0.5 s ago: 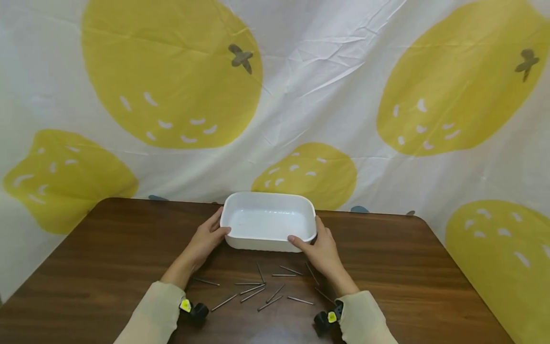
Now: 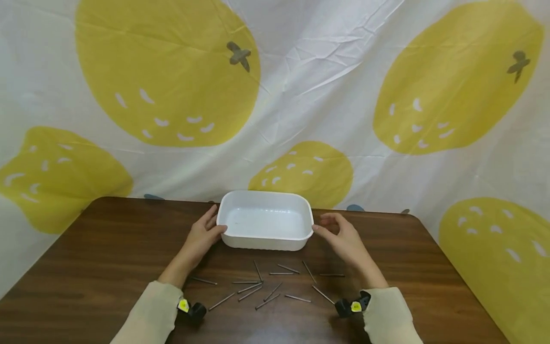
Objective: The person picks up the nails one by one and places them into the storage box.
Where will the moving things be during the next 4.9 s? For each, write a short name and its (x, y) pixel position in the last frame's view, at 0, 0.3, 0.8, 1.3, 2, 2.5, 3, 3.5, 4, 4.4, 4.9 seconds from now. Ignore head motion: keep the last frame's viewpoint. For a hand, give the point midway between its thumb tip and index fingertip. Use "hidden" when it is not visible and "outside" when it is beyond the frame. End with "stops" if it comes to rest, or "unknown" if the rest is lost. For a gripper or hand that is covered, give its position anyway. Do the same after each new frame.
long steel nail: (332, 275) (332, 275) (332, 275) (332, 275) (326, 277) (326, 276) (325, 274) (324, 270) (318, 255) (307, 238) (297, 224)
right hand: (319, 218) (328, 237) (330, 262) (331, 269) (331, 271) (330, 271) (330, 269) (329, 265) (321, 253) (309, 235) (298, 221)

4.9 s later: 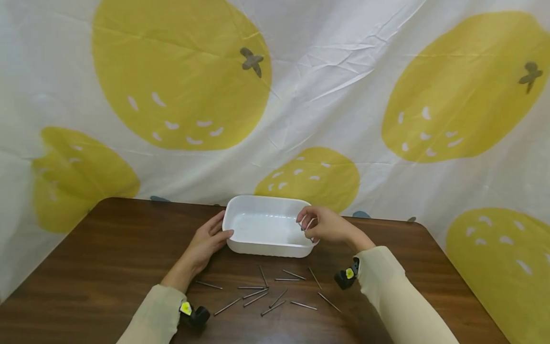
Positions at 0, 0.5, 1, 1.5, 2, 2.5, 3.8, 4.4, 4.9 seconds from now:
long steel nail: (304, 229) (295, 229) (290, 229) hidden hidden hidden (291, 233) stops
right hand: (304, 226) (293, 223) (290, 224) (290, 224) (291, 225) (290, 226) (323, 244) (329, 274) (328, 287)

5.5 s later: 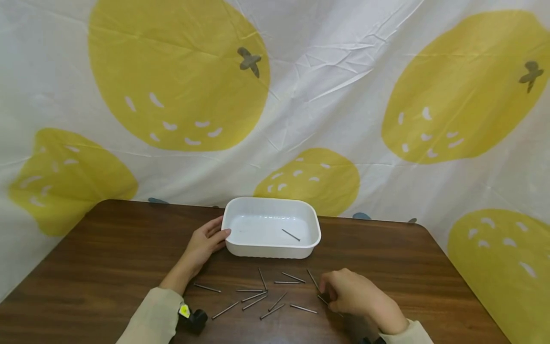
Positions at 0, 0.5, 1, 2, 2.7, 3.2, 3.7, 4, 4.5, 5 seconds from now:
long steel nail: (327, 304) (325, 302) (323, 302) (328, 284) (315, 239) (303, 229) (298, 232) (298, 234) (293, 235) (290, 238)
right hand: (328, 294) (328, 295) (327, 296) (326, 277) (314, 233) (299, 224) (294, 225) (293, 225) stops

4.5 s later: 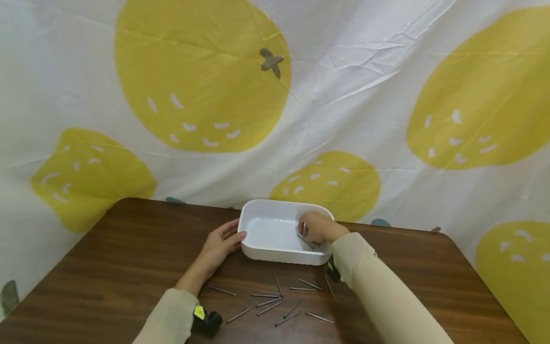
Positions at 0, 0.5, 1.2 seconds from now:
right hand: (307, 232) (306, 232) (317, 227)

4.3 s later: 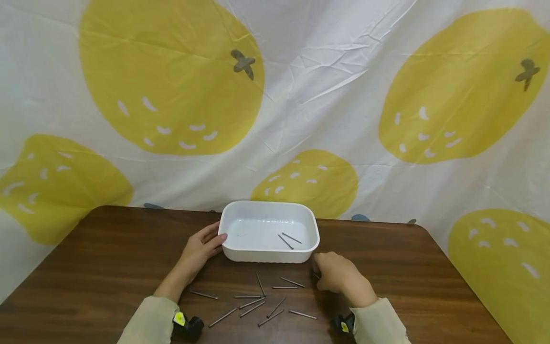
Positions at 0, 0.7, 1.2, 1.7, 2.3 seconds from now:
right hand: (324, 274) (321, 273) (319, 274) (318, 275) (313, 265)

